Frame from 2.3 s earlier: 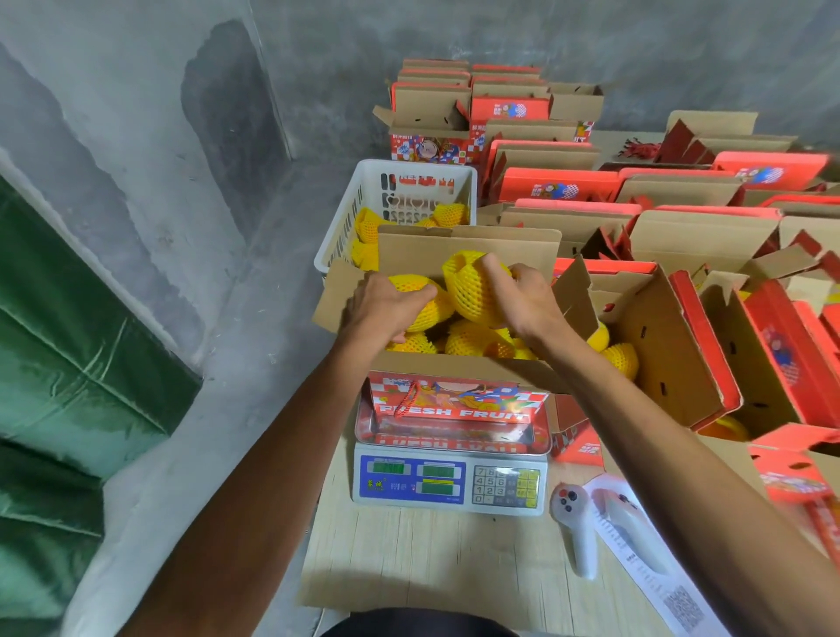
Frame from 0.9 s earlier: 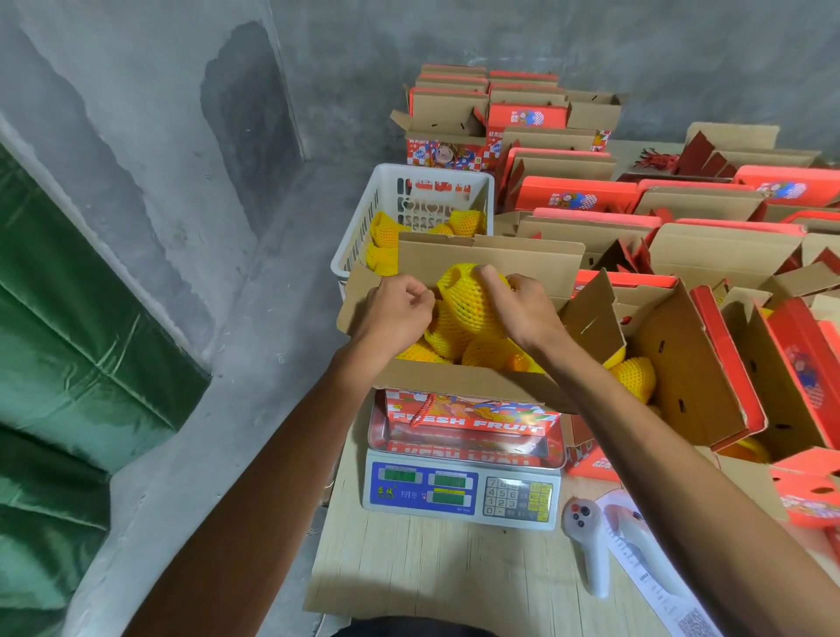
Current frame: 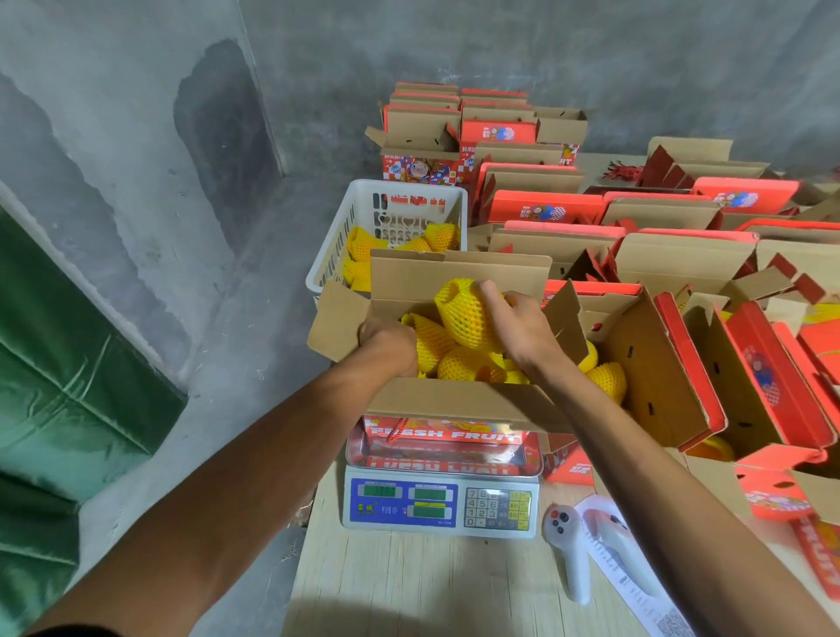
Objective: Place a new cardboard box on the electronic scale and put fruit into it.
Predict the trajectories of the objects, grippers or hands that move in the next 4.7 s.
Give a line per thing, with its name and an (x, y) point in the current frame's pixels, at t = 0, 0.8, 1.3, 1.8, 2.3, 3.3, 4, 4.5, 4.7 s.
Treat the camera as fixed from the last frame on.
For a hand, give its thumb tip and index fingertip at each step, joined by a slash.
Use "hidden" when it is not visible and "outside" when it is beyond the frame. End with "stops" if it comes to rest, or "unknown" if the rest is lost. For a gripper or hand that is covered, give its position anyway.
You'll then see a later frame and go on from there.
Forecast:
fruit in yellow foam net: (467, 314) (418, 232) (388, 224) (423, 261) (414, 271) (424, 198) (496, 314) (498, 345) (487, 347)
fruit in yellow foam net: (409, 364) (360, 239) (345, 214) (387, 269) (379, 278) hidden hidden hidden hidden
fruit in yellow foam net: hidden hidden hidden (362, 233) (370, 236) (366, 217) (421, 339) (412, 362) (412, 362)
left hand: (403, 376)/(396, 353) (387, 240)/(372, 244) (366, 227)/(349, 240) (401, 283)/(374, 285) (369, 268)/(375, 239) (383, 205)/(370, 187) (437, 358)/(410, 312) (426, 335)/(419, 334) (428, 339)/(424, 342)
right hand: (482, 278)/(479, 314) (435, 191)/(427, 235) (377, 193)/(391, 212) (411, 266)/(433, 252) (397, 263)/(423, 262) (419, 147)/(425, 197) (479, 309)/(522, 297) (481, 321)/(507, 324) (470, 324)/(493, 332)

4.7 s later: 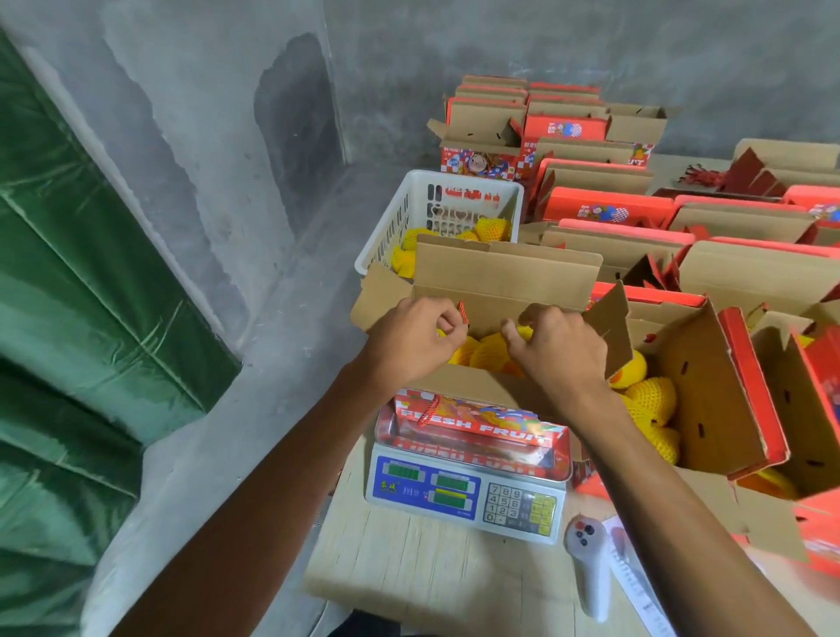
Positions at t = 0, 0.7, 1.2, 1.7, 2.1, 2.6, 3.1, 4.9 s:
fruit in yellow foam net: (524, 341) (527, 343) (530, 341) (527, 308) (482, 302) (438, 248) (426, 192) (477, 281)
left hand: (463, 326)/(459, 329) (454, 336)/(450, 339) (435, 333)/(434, 336) (433, 328)/(435, 331) (436, 321)/(438, 308) (434, 293)/(419, 239) (413, 224)/(397, 197) (419, 285)/(409, 265)
right hand: (508, 316)/(532, 327) (525, 349)/(538, 336) (542, 339)/(535, 318) (520, 343)/(534, 273) (469, 332)/(490, 267) (426, 274)/(452, 222) (417, 204)/(440, 175) (421, 254)/(435, 263)

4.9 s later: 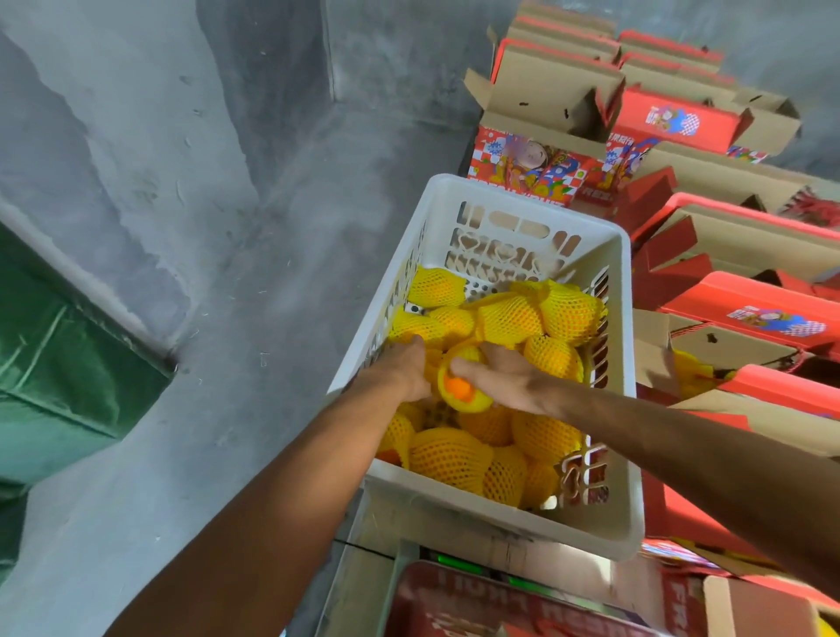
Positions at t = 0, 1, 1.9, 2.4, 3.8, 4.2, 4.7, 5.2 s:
fruit in yellow foam net: (465, 378) hidden outside outside outside outside outside outside

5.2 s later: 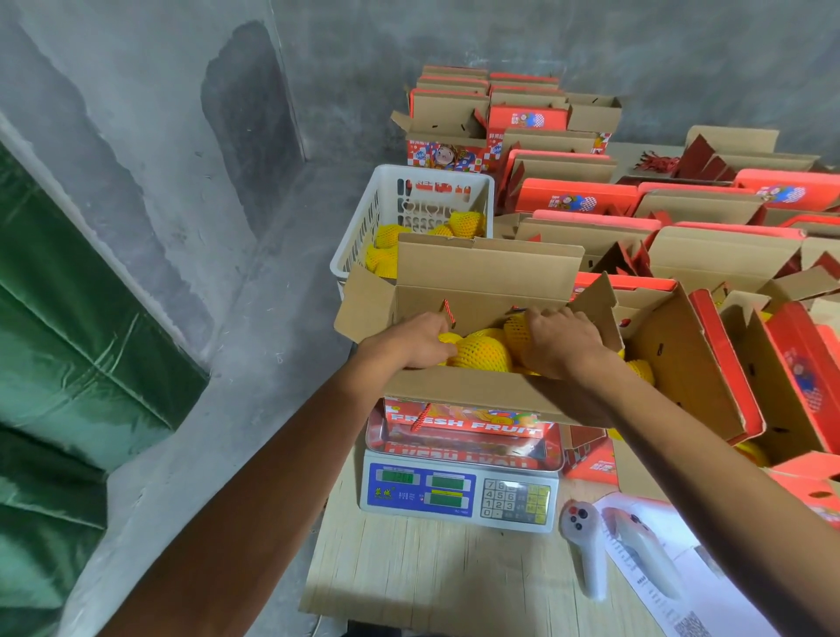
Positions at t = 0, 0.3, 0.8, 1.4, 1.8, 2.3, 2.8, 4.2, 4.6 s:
fruit in yellow foam net: (521, 338) (522, 339) (515, 322) (430, 208) (389, 210) (405, 267) stops
fruit in yellow foam net: hidden hidden hidden hidden hidden (457, 249) (456, 251) (488, 282) (527, 329)
left hand: (457, 348)/(445, 326) (450, 360)/(436, 333) (456, 340)/(448, 325) (442, 235)/(428, 201) (404, 223)/(380, 202) (414, 276)/(399, 256) (413, 249)/(400, 248) (498, 302)/(487, 270) (458, 327)/(449, 315)
right hand: (527, 344)/(534, 318) (524, 343)/(529, 311) (506, 349)/(524, 296) (423, 205)/(437, 206) (440, 207)/(445, 206) (468, 246)/(454, 233) (453, 258)/(445, 237) (478, 273)/(484, 273) (516, 330)/(545, 306)

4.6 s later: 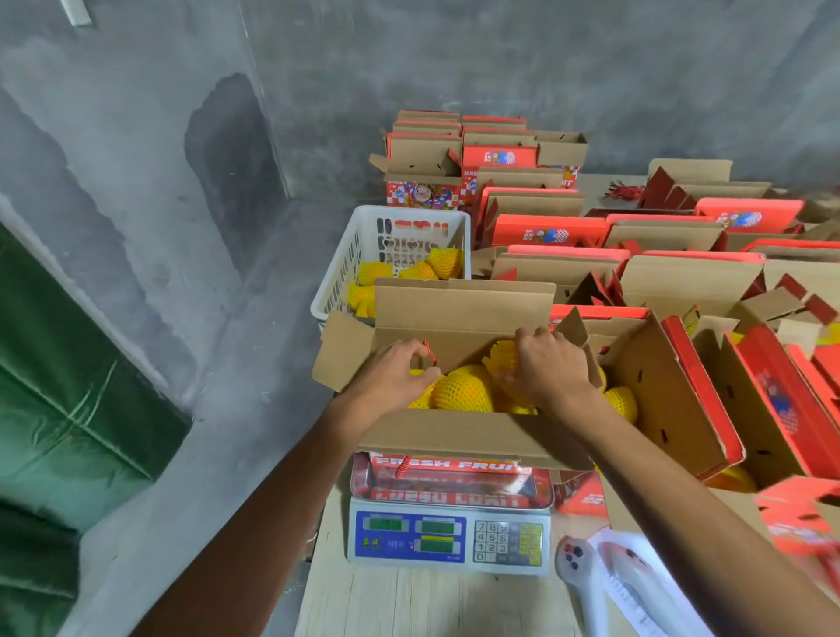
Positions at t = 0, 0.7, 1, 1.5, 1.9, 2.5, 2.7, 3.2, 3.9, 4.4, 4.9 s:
fruit in yellow foam net: (422, 383) (422, 383) (426, 385) (427, 387) (406, 339) (360, 264) (351, 248) (373, 263) (384, 271) stops
fruit in yellow foam net: (463, 393) (463, 393) (459, 385) (457, 385) (459, 338) (415, 253) (406, 238) (419, 281) (420, 293) stops
fruit in yellow foam net: hidden hidden hidden hidden hidden hidden hidden (437, 248) (426, 256) (409, 238) (391, 247)
left hand: (438, 368)/(428, 355) (435, 372)/(422, 350) (431, 389)/(418, 367) (419, 410)/(409, 390) (432, 345)/(423, 306) (377, 250)/(360, 226) (363, 231)/(346, 221) (383, 268)/(373, 255) (381, 270)/(378, 259) stops
right hand: (495, 368)/(522, 342) (458, 369)/(474, 358) (440, 383)/(476, 367) (434, 398)/(470, 392) (445, 316)/(468, 324) (404, 231)/(420, 238) (391, 217)/(410, 222) (417, 292)/(415, 264) (441, 277)/(429, 254) (395, 238)/(418, 219) (403, 281)/(412, 266)

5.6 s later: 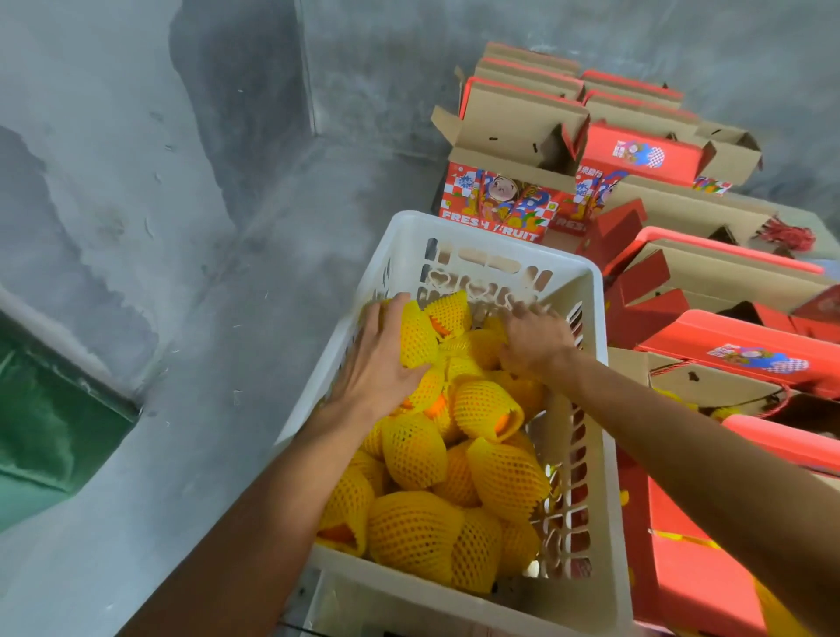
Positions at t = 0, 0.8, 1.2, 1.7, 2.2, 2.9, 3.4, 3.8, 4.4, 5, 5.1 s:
fruit in yellow foam net: (415, 335) (425, 363) hidden hidden hidden hidden hidden hidden hidden hidden hidden
fruit in yellow foam net: (496, 336) (505, 364) hidden hidden hidden hidden hidden hidden hidden hidden hidden
left hand: (432, 367)/(408, 296) (437, 388)/(429, 297) outside/(492, 617) unknown
right hand: (497, 341)/(503, 317) (506, 318)/(499, 312) unknown

